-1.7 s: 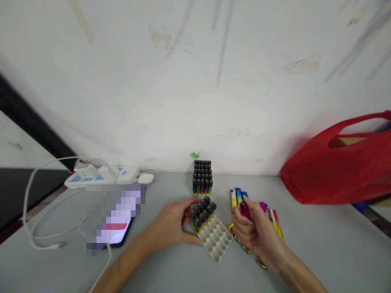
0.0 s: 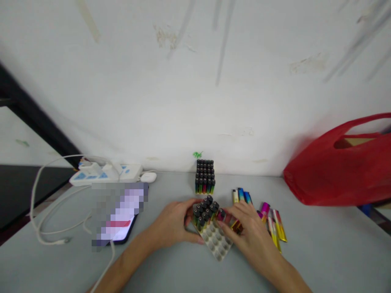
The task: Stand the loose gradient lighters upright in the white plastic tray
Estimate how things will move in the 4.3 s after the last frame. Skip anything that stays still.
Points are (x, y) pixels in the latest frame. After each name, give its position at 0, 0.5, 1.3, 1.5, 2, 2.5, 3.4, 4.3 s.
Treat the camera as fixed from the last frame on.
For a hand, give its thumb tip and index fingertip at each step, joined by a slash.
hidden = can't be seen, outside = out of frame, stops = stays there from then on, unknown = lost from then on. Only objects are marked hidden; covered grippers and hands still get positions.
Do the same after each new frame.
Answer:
magenta-gold gradient lighter: hidden hidden (239, 221) (239, 221) (239, 221) (239, 221) (233, 215) (234, 215)
right hand: (218, 221)/(222, 223) (221, 222)/(224, 227) (226, 223)/(221, 216) (236, 228)/(229, 220) (238, 230)/(235, 227) (239, 220)/(244, 203) (236, 218)/(238, 212) (242, 195)/(229, 193)

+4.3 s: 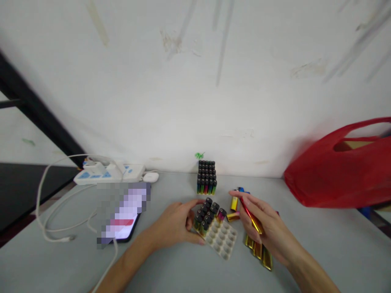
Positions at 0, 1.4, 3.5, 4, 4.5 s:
red-gold gradient lighter: (251, 216) (259, 214) stops
left hand: (208, 250)/(207, 205) (133, 213)/(127, 200) unknown
right hand: (244, 196)/(231, 194) (250, 196)/(238, 196) stops

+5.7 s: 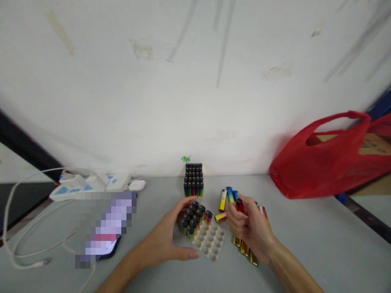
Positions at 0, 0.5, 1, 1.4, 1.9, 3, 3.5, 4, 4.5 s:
red-gold gradient lighter: (240, 208) (237, 209) (239, 208) (238, 209) (234, 211) (209, 220) (206, 223) stops
magenta-gold gradient lighter: (222, 216) (222, 216) (222, 216) (222, 216) (222, 216) hidden (226, 215) (224, 218) (227, 199)
right hand: (235, 194)/(245, 219) (233, 196)/(240, 221) (234, 194)/(241, 218) (231, 199)/(240, 221) (232, 195)/(227, 211) (211, 226)/(206, 217) (230, 209)/(225, 210) (220, 220)/(221, 217) (224, 202)/(223, 201)

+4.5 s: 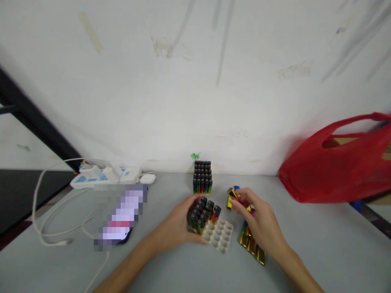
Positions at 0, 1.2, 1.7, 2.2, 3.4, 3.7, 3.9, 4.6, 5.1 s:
magenta-gold gradient lighter: (236, 197) (246, 207) (247, 209) (247, 209) (246, 207) (238, 206) (232, 217) (217, 226) (212, 222)
right hand: (232, 199)/(231, 199) (246, 190)/(247, 219) (242, 194)/(248, 220) (241, 195)/(247, 219) (244, 191)/(243, 216) (239, 197)/(229, 203) (229, 211)/(224, 211) (217, 231)/(212, 222) (227, 212)/(223, 209)

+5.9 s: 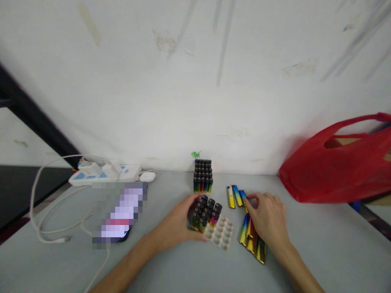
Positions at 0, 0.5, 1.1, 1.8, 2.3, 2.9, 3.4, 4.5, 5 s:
dark blue-gold gradient lighter: (244, 197) (246, 197) (247, 197) (250, 204) (248, 206) (247, 205) (247, 205) (233, 214) (218, 231)
right hand: (245, 196)/(248, 199) (245, 194)/(248, 199) (241, 197)/(241, 196) (246, 191)/(253, 215) (243, 195)/(250, 218) (243, 192)/(248, 217) (243, 192)/(246, 215) (231, 208)/(222, 217) (212, 236)/(210, 231)

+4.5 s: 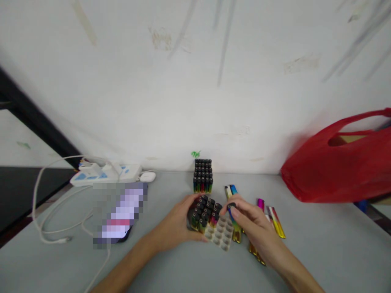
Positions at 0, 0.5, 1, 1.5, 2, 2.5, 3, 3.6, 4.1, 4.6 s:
dark blue-gold gradient lighter: (233, 214) (218, 232) (217, 229) (212, 225) stops
silver-gold gradient lighter: (229, 193) (229, 193) (229, 193) (229, 193) (226, 196) (218, 197) (238, 187) (238, 204) (235, 206) (236, 207)
right hand: (230, 209)/(222, 217) (211, 236)/(209, 232) (210, 234)/(210, 228) (226, 211)/(222, 207) (234, 204)/(231, 201) (223, 198)/(221, 199) (236, 185)/(229, 186) (237, 190)/(236, 215) (231, 192)/(238, 220) (230, 197)/(238, 220)

